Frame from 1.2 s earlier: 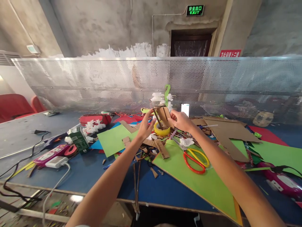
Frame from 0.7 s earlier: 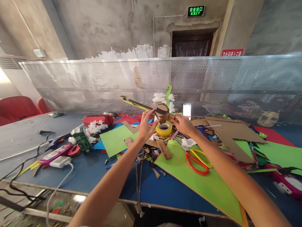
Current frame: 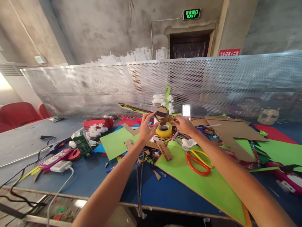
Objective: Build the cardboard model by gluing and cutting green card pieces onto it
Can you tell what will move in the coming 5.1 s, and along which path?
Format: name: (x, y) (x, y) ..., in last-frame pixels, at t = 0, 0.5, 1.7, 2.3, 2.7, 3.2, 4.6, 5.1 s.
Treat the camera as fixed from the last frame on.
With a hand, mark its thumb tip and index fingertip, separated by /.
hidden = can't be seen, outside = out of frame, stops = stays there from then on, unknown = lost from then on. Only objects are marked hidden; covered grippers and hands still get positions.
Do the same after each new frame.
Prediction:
cardboard model with green card pieces: (161, 115) (162, 115) (160, 124) (163, 126) (165, 127) (168, 130) (172, 132) (172, 132)
blue hot glue gun: (201, 129) (201, 129) (201, 131) (207, 122) (203, 116) (197, 127) (195, 125) (197, 124)
left hand: (159, 122)/(156, 112) (157, 121)/(154, 109) (150, 125)/(151, 121) (152, 126)/(153, 122) (153, 126)/(155, 122) (155, 126)/(157, 124) (159, 128)/(161, 125) (158, 128)/(160, 124)
right hand: (172, 121)/(174, 122) (173, 119)/(175, 120) (198, 136)/(203, 134) (200, 121)/(204, 124) (199, 121)/(197, 121) (188, 129)/(189, 131) (188, 126)/(196, 136) (190, 126)/(195, 134)

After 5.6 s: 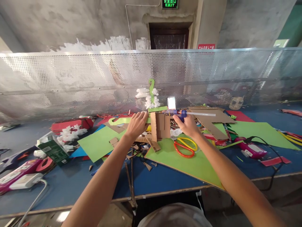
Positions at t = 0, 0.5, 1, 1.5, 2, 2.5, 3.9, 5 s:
cardboard model with green card pieces: (159, 124) (160, 124) (152, 120) (148, 118) (148, 118) (147, 118) (148, 118) (150, 119)
blue hot glue gun: (179, 113) (179, 114) (175, 118) (170, 124) (170, 124) (170, 124) (170, 124) (173, 124)
left hand: (145, 123)/(147, 119) (145, 123)/(148, 119) (140, 120)/(141, 117) (136, 119)/(136, 116) (136, 119)/(136, 116) (136, 119)/(136, 116) (136, 120)/(136, 116) (139, 121)/(139, 117)
right hand: (173, 116)/(180, 124) (173, 115)/(179, 124) (170, 122)/(174, 127) (166, 128)/(172, 132) (166, 128)/(171, 132) (166, 128)/(173, 132) (163, 128)/(171, 133) (169, 128)/(179, 131)

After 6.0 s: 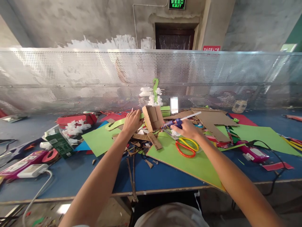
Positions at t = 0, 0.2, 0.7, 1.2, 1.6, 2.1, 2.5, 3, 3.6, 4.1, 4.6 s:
cardboard model with green card pieces: (152, 118) (153, 118) (151, 118) (151, 117) (151, 118) (151, 118) (150, 118) (150, 117) (151, 117) (158, 121) (160, 123)
blue hot glue gun: (176, 123) (174, 124) (173, 124) (177, 120) (184, 114) (184, 121) (180, 125) (178, 125) (178, 125) (178, 125) hidden
printed brown cardboard strip: (155, 141) (155, 141) (155, 141) (155, 141) (155, 141) (155, 141) (155, 141) (152, 140) (158, 141) (167, 121) (165, 124)
left hand: (140, 119)/(141, 116) (141, 119)/(142, 116) (140, 119)/(140, 113) (139, 119)/(140, 113) (139, 119)/(140, 114) (139, 119)/(140, 113) (139, 119)/(140, 114) (139, 119)/(139, 114) (139, 118)/(139, 114) (146, 120)/(147, 116) (149, 121)/(151, 116)
right hand: (171, 127)/(179, 131) (169, 128)/(178, 132) (170, 128)/(176, 130) (172, 127)/(176, 130) (179, 124)/(182, 123) (181, 128)/(187, 129) (181, 127)/(180, 126) (157, 147)/(152, 147) (168, 140)/(165, 137) (166, 126)/(168, 124) (166, 129)/(169, 128)

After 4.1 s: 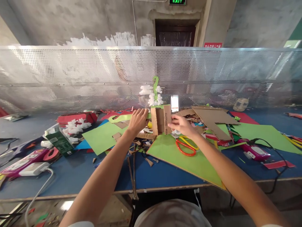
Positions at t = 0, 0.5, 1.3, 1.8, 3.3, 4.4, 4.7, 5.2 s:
cardboard model with green card pieces: (158, 119) (161, 122) (162, 122) (163, 123) (162, 121) (161, 119) (162, 118) (164, 116)
left hand: (146, 119)/(148, 114) (149, 119)/(151, 114) (150, 120)/(152, 116) (151, 120)/(153, 116) (150, 121)/(151, 115) (149, 118)/(150, 115) (150, 118)/(151, 115) (155, 119)/(155, 117)
right hand: (167, 125)/(168, 122) (166, 127)/(169, 127) (166, 126)/(169, 126) (165, 125)/(167, 118) (166, 132)/(164, 114) (168, 124)/(167, 109) (172, 119)/(172, 112) (181, 116)/(176, 117)

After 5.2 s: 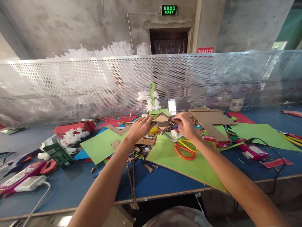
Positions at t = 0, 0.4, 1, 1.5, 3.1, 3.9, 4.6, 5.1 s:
cardboard model with green card pieces: (162, 120) (163, 118) (160, 117) (162, 117) (136, 106) (135, 106) (137, 108) (139, 108)
printed brown cardboard strip: hidden hidden hidden (162, 118) (136, 106) (136, 106) (137, 108) (139, 108)
left hand: (153, 124)/(153, 122) (150, 122)/(155, 119) (151, 122)/(151, 121) (148, 121)/(145, 110) (129, 116)/(124, 108) (128, 116)/(123, 108) (131, 117)/(126, 109) (132, 117)/(128, 110)
right hand: (178, 120)/(173, 121) (179, 122)/(168, 115) (177, 118)/(171, 112) (175, 116)/(174, 115) (179, 135)/(172, 124) (178, 139)/(175, 135) (175, 142)/(175, 140) (173, 145)/(170, 138)

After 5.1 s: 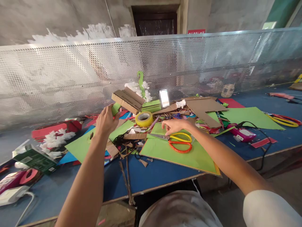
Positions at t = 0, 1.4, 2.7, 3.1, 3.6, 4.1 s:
cardboard model with green card pieces: (127, 102) (132, 102) (132, 103) (136, 105) (138, 106) (138, 107)
blue hot glue gun: (170, 121) (170, 121) (170, 121) (170, 121) (178, 119) (177, 110)
printed brown cardboard strip: (126, 101) (132, 101) (132, 103) (136, 106) (138, 106) (139, 108)
small green card strip: (153, 136) (154, 134) (156, 128) (157, 138) stops
left hand: (120, 112)/(114, 104) (123, 112)/(118, 104) (124, 113)/(118, 105) (127, 114)/(122, 107) (129, 114)/(123, 107) (129, 115)/(125, 107)
right hand: (167, 136)/(163, 130) (159, 138)/(159, 136) (157, 124)/(158, 125) (154, 133)/(158, 132) (175, 118)/(181, 119) (174, 106)/(176, 113)

